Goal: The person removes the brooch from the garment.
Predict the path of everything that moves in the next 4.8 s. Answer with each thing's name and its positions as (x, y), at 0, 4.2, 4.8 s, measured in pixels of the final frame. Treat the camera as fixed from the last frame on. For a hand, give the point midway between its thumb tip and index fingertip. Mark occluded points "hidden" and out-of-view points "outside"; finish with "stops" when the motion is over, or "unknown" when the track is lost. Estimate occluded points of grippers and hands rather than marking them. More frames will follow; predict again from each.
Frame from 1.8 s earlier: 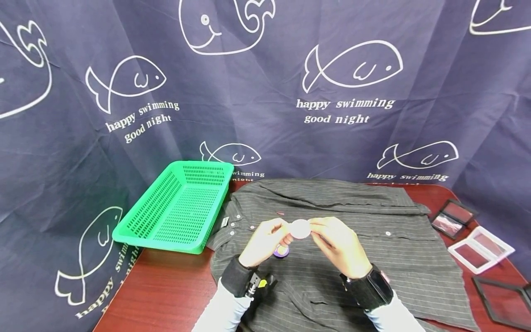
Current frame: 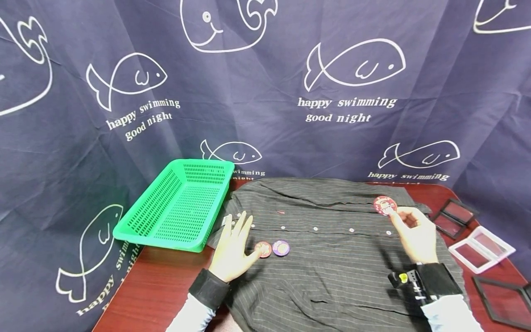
red round badge: (385, 206) (448, 224) (448, 224)
left hand: (262, 235) (259, 260) (259, 260)
right hand: (398, 215) (472, 196) (467, 208)

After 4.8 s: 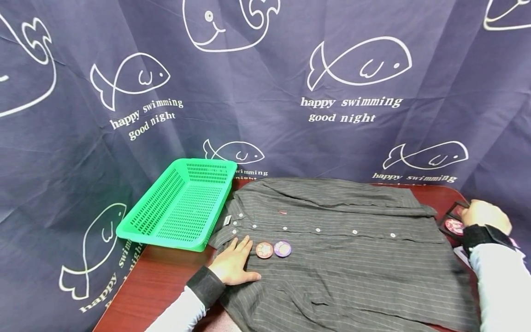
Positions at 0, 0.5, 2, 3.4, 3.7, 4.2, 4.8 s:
small black hinged display case: (455, 220) (455, 221) (444, 222) (439, 222) (439, 223) (440, 223) (455, 228)
right hand: (475, 211) (474, 215) (460, 227) (457, 229) (458, 230) (456, 229) (412, 205)

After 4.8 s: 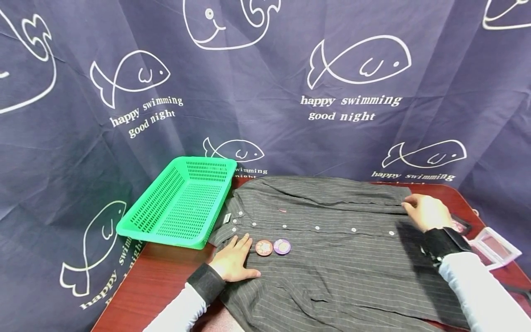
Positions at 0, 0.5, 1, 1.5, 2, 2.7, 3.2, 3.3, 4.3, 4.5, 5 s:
right hand: (410, 203) (354, 202) (306, 222) (281, 236) (275, 245) stops

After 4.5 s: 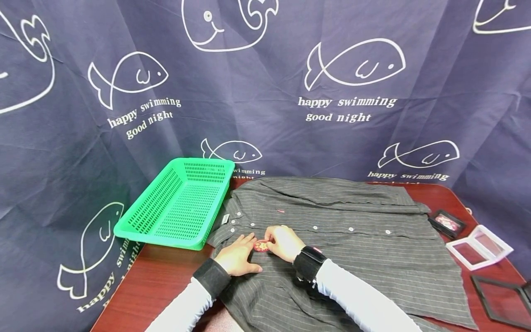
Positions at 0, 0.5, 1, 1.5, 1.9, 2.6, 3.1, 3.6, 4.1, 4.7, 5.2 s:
orange-pink round badge: (261, 245) (260, 248) (260, 253) (260, 256) (260, 258) (261, 258) (263, 259) hidden hidden hidden hidden
right hand: (273, 245) (272, 248) (272, 255) (272, 259) (272, 262) stops

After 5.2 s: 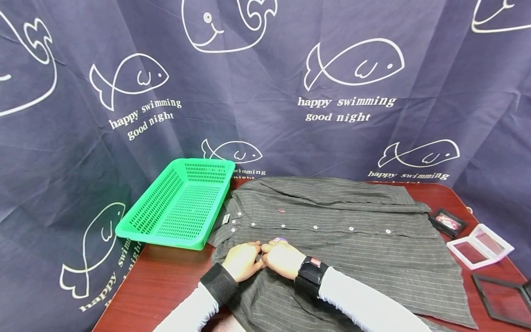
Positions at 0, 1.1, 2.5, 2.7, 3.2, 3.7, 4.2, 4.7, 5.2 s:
right hand: (271, 264) (272, 261) (274, 258) (273, 256) (274, 252) stops

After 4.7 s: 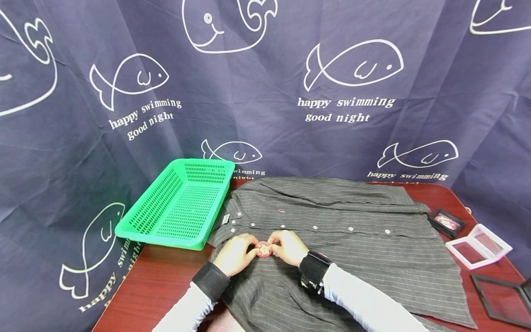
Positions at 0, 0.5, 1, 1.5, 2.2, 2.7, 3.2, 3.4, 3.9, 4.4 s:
orange-pink round badge: (263, 250) (263, 251) (263, 253) (264, 254) (269, 252) (283, 233) (301, 221) (306, 219) (310, 217) (313, 215)
right hand: (276, 250) (276, 251) (276, 252) (277, 253) (281, 251) (295, 233) (312, 222) (316, 219) (320, 217) (325, 216)

